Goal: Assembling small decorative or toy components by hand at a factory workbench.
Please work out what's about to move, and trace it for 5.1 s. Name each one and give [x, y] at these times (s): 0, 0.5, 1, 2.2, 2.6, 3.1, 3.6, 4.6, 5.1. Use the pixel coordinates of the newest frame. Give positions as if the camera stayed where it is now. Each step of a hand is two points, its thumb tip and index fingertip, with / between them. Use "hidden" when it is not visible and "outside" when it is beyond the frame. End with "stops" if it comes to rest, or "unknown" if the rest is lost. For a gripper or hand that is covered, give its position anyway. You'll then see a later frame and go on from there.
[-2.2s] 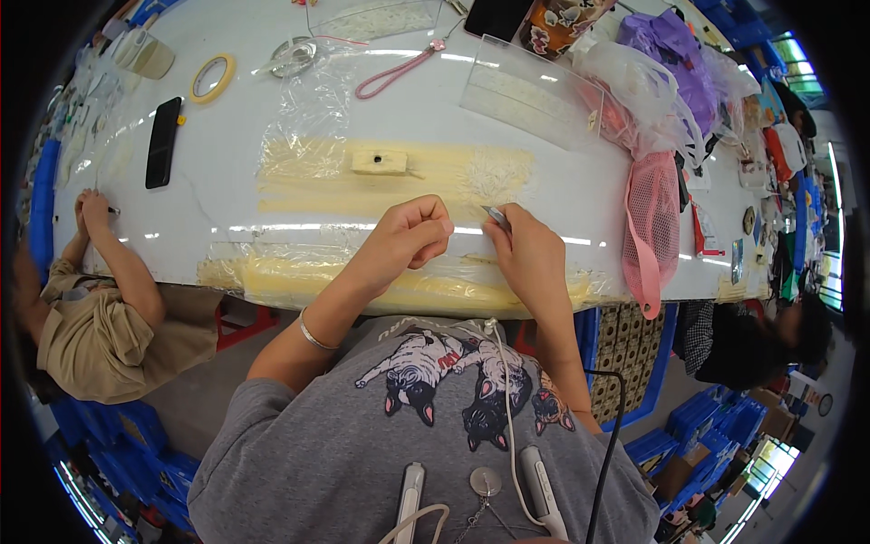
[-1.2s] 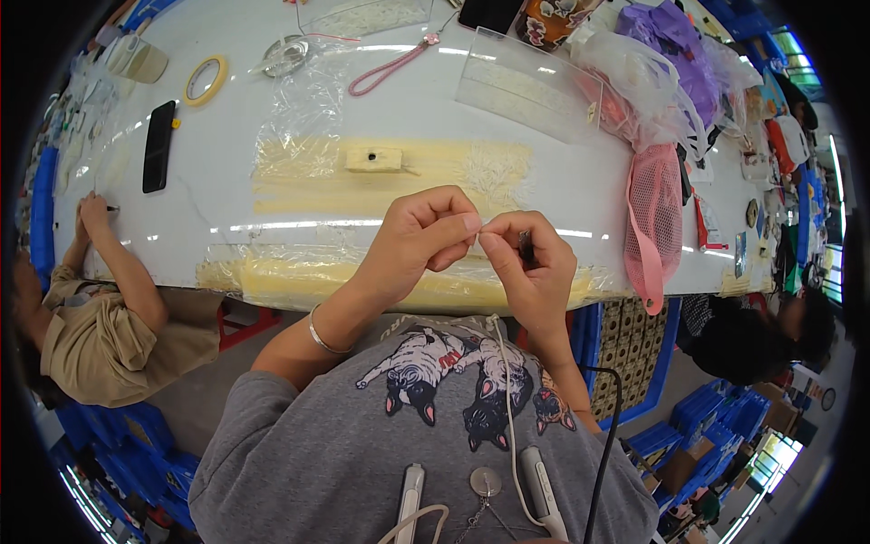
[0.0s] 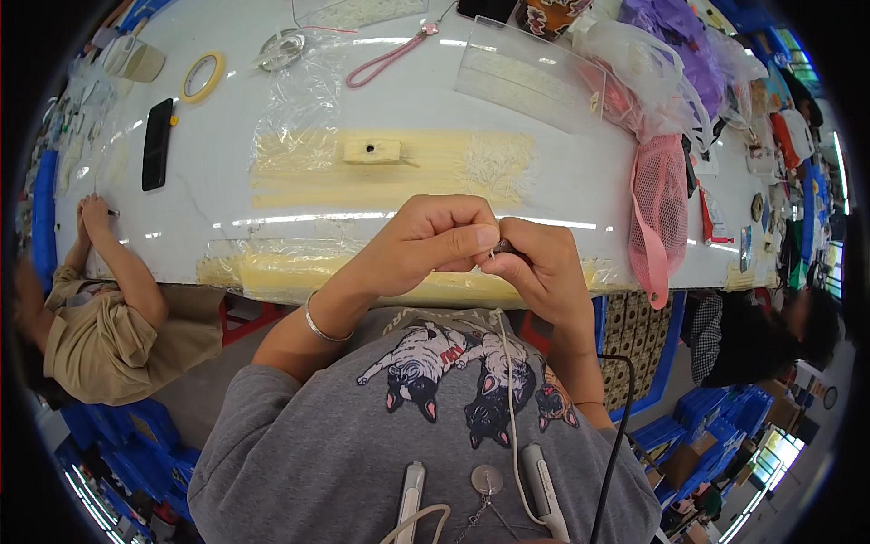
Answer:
small metal snips: [503, 246] [498, 250] [499, 250] [497, 257] [508, 258] [506, 256] [502, 256] [540, 264] [544, 269]
tiny white plastic piece: [491, 252] [486, 254] [484, 258] hidden [487, 271] [489, 267] [487, 265] stops
right hand: [476, 265]/[495, 255] [475, 269]/[501, 261] [471, 271]/[500, 261] [472, 277]/[499, 268] [476, 284]/[498, 266] [473, 283]/[498, 261] [473, 281]/[503, 267] [479, 272]/[493, 260] [485, 268]/[497, 262]

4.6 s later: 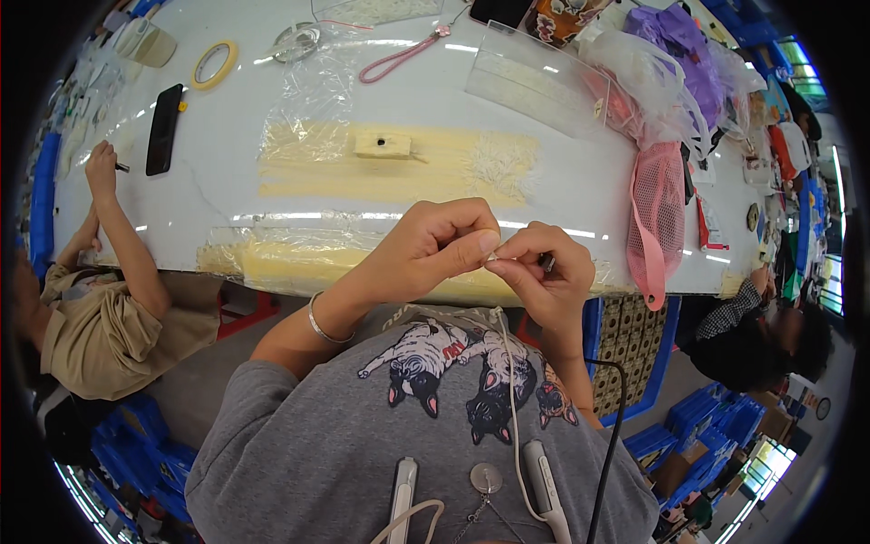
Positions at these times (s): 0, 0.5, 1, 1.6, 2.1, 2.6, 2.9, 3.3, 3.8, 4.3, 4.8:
small metal snips: [544, 260] [548, 264] [552, 248] [489, 189] [508, 222] [506, 239] [499, 244] [501, 243] [498, 244] [499, 247] [501, 255]
tiny white plastic piece: hidden hidden hidden hidden [481, 214] [485, 236] [489, 248] [490, 248] [489, 250] [489, 253] [491, 258]
left hand: [493, 242]/[484, 258] [493, 242]/[481, 252] [472, 222]/[459, 239] [452, 206]/[441, 217] [474, 210]/[466, 224] [475, 222]/[474, 237] [479, 230]/[480, 248] [482, 234]/[481, 248] [484, 237]/[483, 252] [486, 239]/[481, 254] [490, 245]/[485, 260]
right hand: [484, 266]/[499, 255] [489, 262]/[502, 256] [499, 245]/[518, 240] [484, 196]/[497, 192] [486, 223]/[498, 214] [486, 248]/[489, 242] [479, 257]/[492, 251] [478, 261]/[490, 249] [477, 261]/[493, 252] [477, 262]/[496, 259] [478, 273]/[495, 264]

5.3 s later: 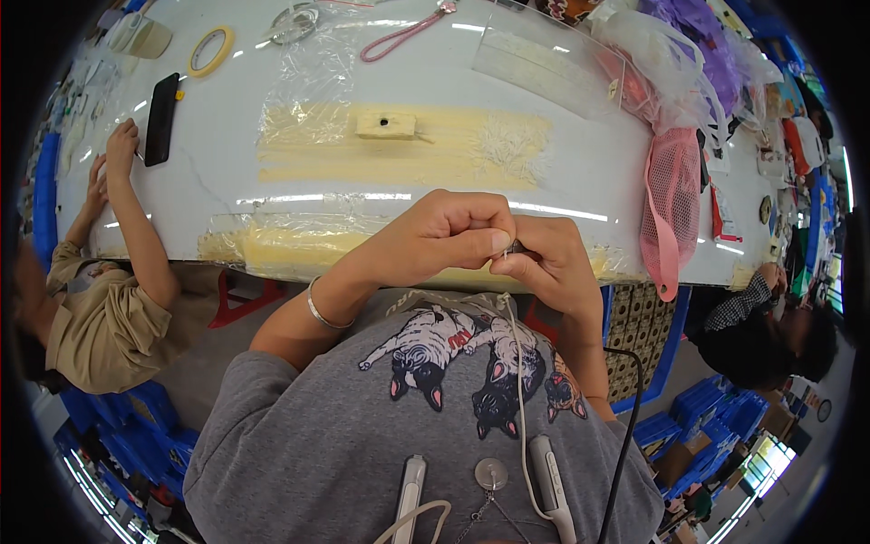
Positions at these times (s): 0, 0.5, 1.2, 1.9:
small metal snips: [515, 246] [511, 248] [517, 254] [507, 183]
left hand: [504, 238]/[495, 256] [499, 243]/[492, 259] [504, 244]/[497, 257] [415, 199]/[407, 211]
right hand: [487, 268]/[503, 255] [485, 270]/[494, 257] [487, 273]/[505, 262] [491, 193]/[504, 185]

